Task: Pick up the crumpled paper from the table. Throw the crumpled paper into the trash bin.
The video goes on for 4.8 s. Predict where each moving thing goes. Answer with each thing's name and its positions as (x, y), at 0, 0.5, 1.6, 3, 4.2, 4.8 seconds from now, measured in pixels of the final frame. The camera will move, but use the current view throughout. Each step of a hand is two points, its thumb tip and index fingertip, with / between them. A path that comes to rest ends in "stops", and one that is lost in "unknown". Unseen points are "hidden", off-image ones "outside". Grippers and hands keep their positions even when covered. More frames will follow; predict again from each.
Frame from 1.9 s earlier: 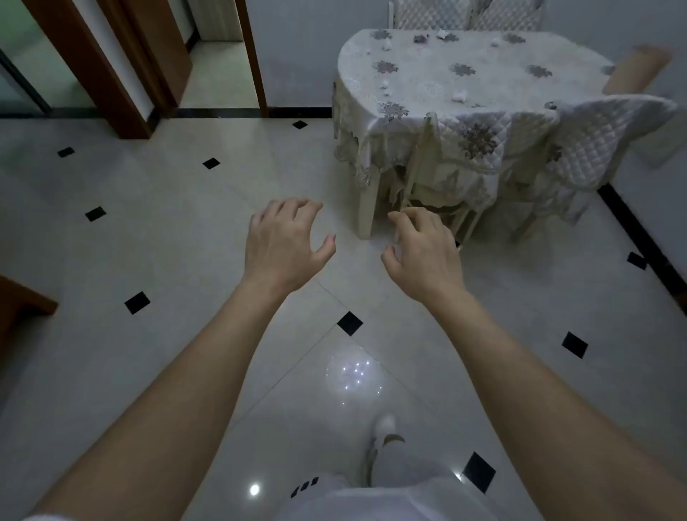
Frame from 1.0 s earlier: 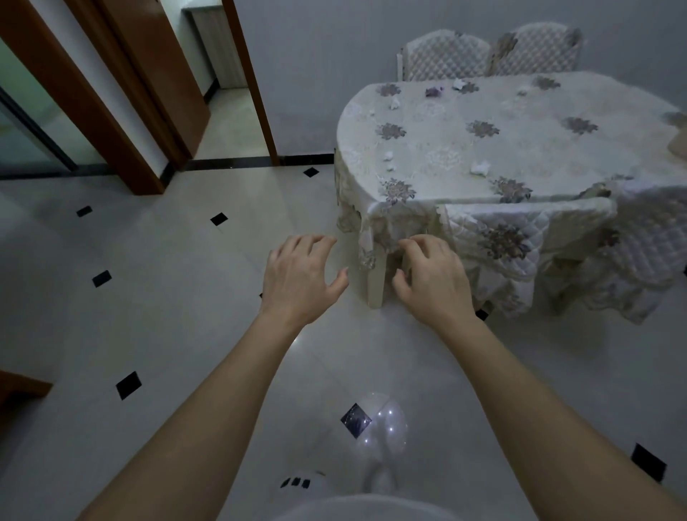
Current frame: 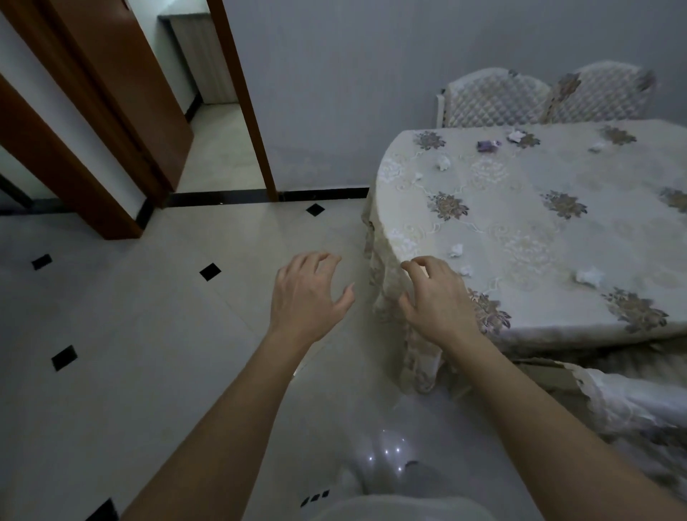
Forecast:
white crumpled paper ball: (456, 250) (456, 250) (456, 250) (472, 221) (549, 221) (625, 331)
small white crumpled paper: (465, 271) (465, 271) (465, 271) (493, 251) (566, 280) (630, 432)
left hand: (347, 287)/(334, 261) (354, 214)/(348, 199) (456, 238)/(467, 231) (470, 227)/(474, 224) (547, 232)/(555, 228) (620, 342)/(632, 342)
right hand: (409, 297)/(410, 272) (402, 236)/(405, 221) (476, 272)/(495, 273) (489, 250)/(491, 252) (562, 275)/(567, 281) (630, 425)/(621, 427)

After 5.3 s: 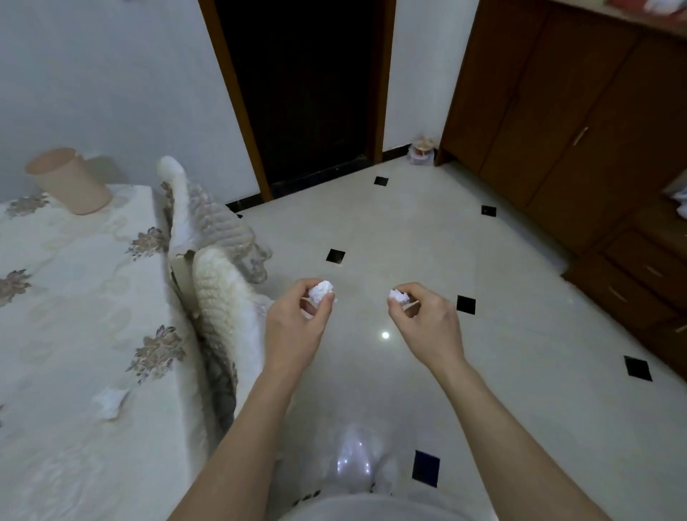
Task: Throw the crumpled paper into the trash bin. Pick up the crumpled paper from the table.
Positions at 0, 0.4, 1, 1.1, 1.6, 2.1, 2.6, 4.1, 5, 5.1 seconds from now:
white crumpled paper ball: (320, 292) (338, 239) (303, 146) (295, 130) (266, 108) (232, 69) (186, 78) (3, 111) (44, 122) (44, 122)
small white crumpled paper: (399, 297) (407, 241) (352, 145) (345, 132) (307, 110) (269, 67) (214, 70) outside (51, 135) (51, 135)
left hand: (331, 296)/(327, 290) (348, 238)/(345, 235) (310, 143)/(308, 141) (302, 127)/(300, 125) (271, 104)/(269, 103) (237, 66)/(235, 64) (191, 75)/(188, 75) (4, 110)/outside (34, 137)/(18, 145) (33, 136)/(20, 145)
right hand: (395, 299)/(394, 305) (404, 241)/(404, 247) (350, 142)/(350, 147) (341, 129)/(341, 134) (303, 107)/(303, 111) (267, 65)/(267, 67) (212, 69)/(216, 71) outside/(0, 124) (29, 139)/(14, 146) (27, 139)/(9, 146)

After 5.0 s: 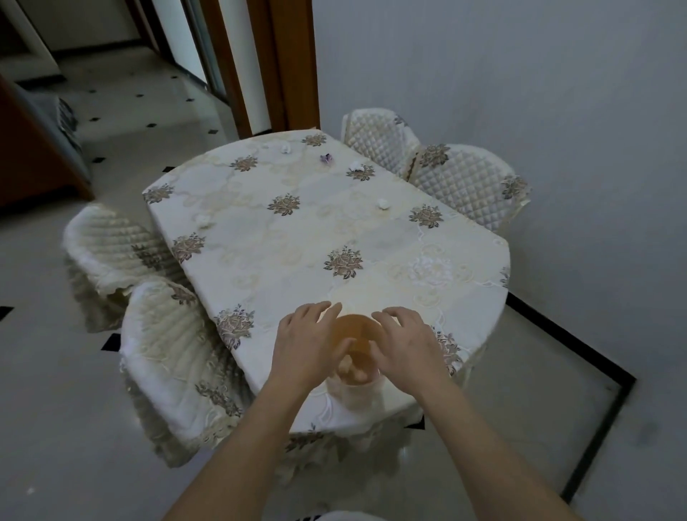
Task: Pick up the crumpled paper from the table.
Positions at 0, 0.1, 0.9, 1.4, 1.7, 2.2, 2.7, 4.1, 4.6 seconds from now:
left hand: (351, 339)/(339, 306) (350, 338)/(337, 307) (430, 317)/(423, 286) (532, 357)/(531, 327) (566, 347)/(560, 318) (675, 281)/(665, 257) (668, 234)/(652, 217) (514, 117)/(497, 116) (467, 121)/(451, 121)
right hand: (372, 345)/(376, 323) (375, 344)/(378, 319) (469, 333)/(479, 305) (596, 410)/(628, 391) (623, 393)/(653, 377) outside outside (530, 117)/(521, 117) (462, 114)/(451, 111)

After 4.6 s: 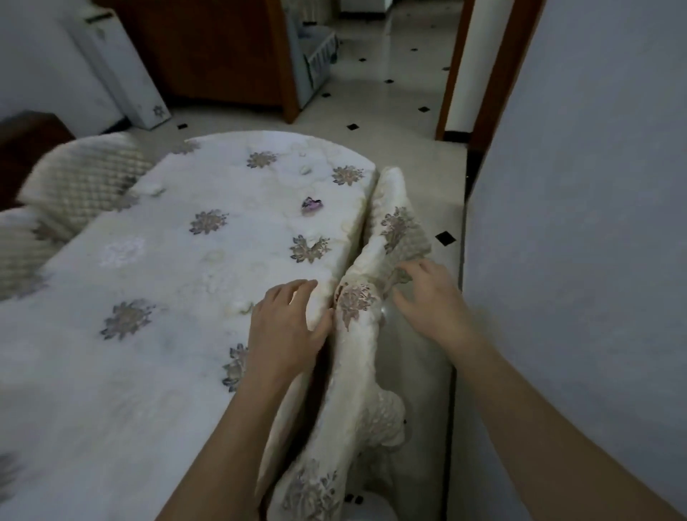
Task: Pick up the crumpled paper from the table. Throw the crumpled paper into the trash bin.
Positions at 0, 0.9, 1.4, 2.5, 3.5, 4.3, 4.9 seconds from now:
round white crumpled paper: (243, 307) (243, 307) (243, 307) (240, 262) (204, 372) outside hidden
large white crumpled paper: (311, 241) (311, 241) (311, 241) (283, 208) (192, 282) outside outside
left hand: (326, 312)/(313, 287) (238, 293)/(219, 295) (251, 298)/(228, 299) (242, 258)/(243, 261) (201, 364)/(206, 354) outside unknown
right hand: (396, 290)/(401, 270) (298, 227)/(288, 220) (310, 236)/(298, 226) (284, 211)/(283, 212) (201, 284)/(208, 282) outside outside

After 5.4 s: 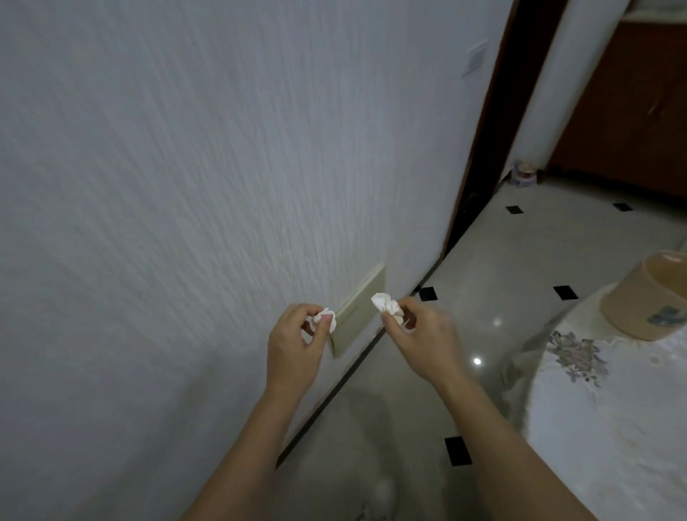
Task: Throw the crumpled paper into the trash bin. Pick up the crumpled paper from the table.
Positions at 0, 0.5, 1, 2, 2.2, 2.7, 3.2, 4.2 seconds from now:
round white crumpled paper: (324, 320) (402, 222) (471, 164) (648, 134) outside outside outside hidden
large white crumpled paper: (388, 307) (454, 226) (516, 175) (657, 159) outside outside outside hidden
left hand: (328, 317)/(327, 320) (405, 221)/(404, 221) (474, 162)/(473, 163) (650, 131)/(650, 132) outside outside outside outside
right hand: (386, 315)/(392, 317) (452, 232)/(457, 243) (513, 179)/(516, 186) (653, 158)/(653, 167) outside outside outside outside

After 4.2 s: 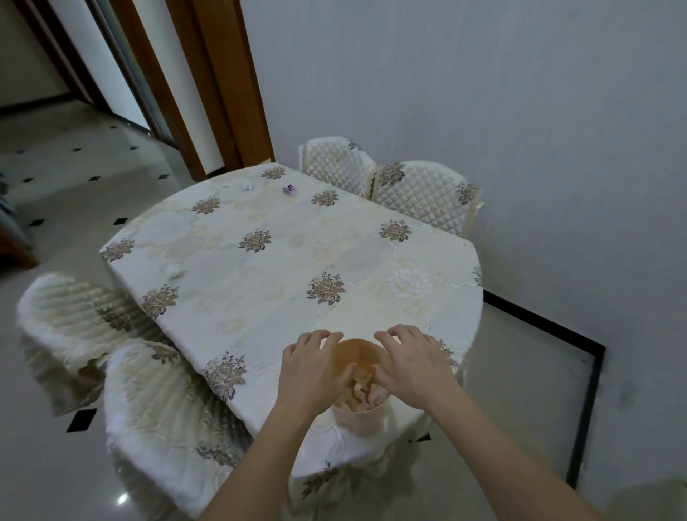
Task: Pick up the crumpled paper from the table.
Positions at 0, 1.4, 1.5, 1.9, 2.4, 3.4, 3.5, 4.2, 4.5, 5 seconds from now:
left hand: (353, 363)/(339, 335) outside outside outside outside outside outside (83, 216)/(103, 217) (109, 238)/(125, 235) (115, 245)/(135, 239)
right hand: (378, 368)/(382, 346) (17, 495)/(1, 460) outside outside outside outside outside (102, 237)/(118, 232) (140, 266)/(159, 264) (166, 262)/(178, 267)

